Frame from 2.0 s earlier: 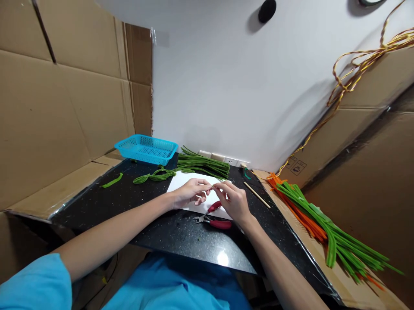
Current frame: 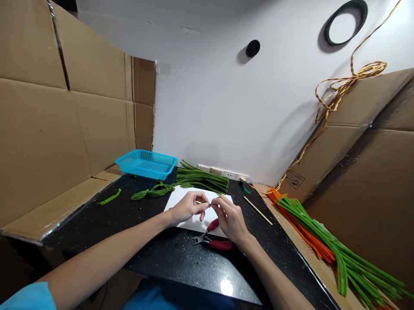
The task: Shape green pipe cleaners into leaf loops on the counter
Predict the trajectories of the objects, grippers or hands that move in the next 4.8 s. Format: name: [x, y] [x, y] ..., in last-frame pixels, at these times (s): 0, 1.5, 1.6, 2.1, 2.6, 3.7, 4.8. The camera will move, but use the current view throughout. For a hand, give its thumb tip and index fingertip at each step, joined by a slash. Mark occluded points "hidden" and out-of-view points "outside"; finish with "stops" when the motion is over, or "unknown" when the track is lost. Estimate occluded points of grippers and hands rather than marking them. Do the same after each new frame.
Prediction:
left hand: [216, 205]/[210, 208] [213, 206]/[207, 215] [213, 207]/[208, 215] [206, 209]/[207, 214] [206, 209]/[207, 215] [218, 205]/[208, 216] [219, 206]/[207, 215]

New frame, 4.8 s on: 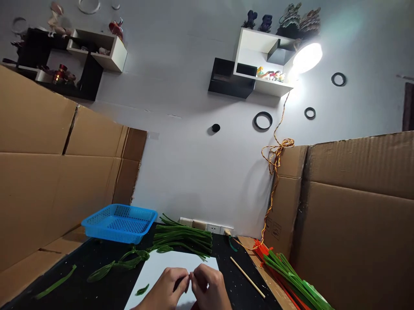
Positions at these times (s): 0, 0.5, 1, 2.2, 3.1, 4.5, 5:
short green pipe cleaner piece: [190, 275] [190, 273] [189, 271] [187, 265] [185, 263] [187, 265] [187, 268]

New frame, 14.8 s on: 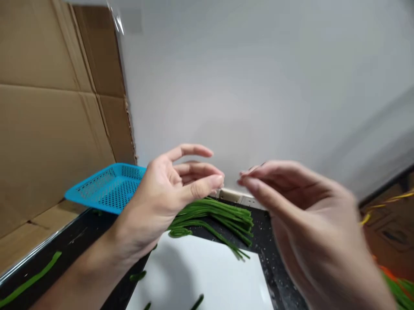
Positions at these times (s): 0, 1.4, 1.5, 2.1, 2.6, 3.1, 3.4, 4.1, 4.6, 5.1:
long green pipe cleaner: hidden hidden hidden [221, 187] [237, 179] [245, 168] [252, 172] [261, 179] [253, 189] [240, 188]
left hand: [228, 177]/[210, 150] [195, 202]/[197, 202] [197, 204]/[198, 205] [207, 187]/[205, 200] [218, 182]/[208, 198] [219, 178]/[218, 201] [232, 196]/[219, 219] [230, 208]/[214, 228] [219, 200]/[208, 220] [205, 172]/[205, 191]
right hand: [250, 182]/[255, 173] [225, 209]/[221, 213] [225, 208]/[221, 213] [234, 190]/[229, 187] [243, 178]/[236, 186] [247, 168]/[243, 181] [253, 172]/[250, 181] [265, 176]/[262, 184] [271, 190]/[265, 199] [243, 187]/[257, 210]

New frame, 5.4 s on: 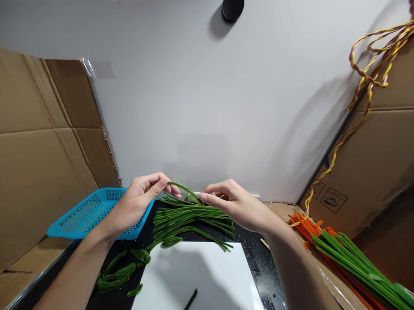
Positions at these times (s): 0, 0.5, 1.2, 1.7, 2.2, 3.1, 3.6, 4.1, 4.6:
long green pipe cleaner: [197, 197] [207, 190] [200, 223] [182, 218] [167, 218] [190, 187] [178, 195] [195, 190] [203, 195]
left hand: [172, 178]/[176, 194] [168, 174]/[170, 190] [175, 177]/[174, 184] [167, 168]/[178, 178] [163, 168]/[163, 175] [154, 167]/[145, 166] [147, 166]/[146, 171] [146, 167]/[136, 176] [129, 168]/[127, 183]
right hand: [198, 196]/[209, 214] [207, 180]/[203, 203] [188, 234]/[200, 214] [184, 234]/[193, 219] [169, 228]/[177, 229] [190, 179]/[186, 211] [175, 193]/[170, 222] [194, 183]/[185, 227] [205, 182]/[187, 227]

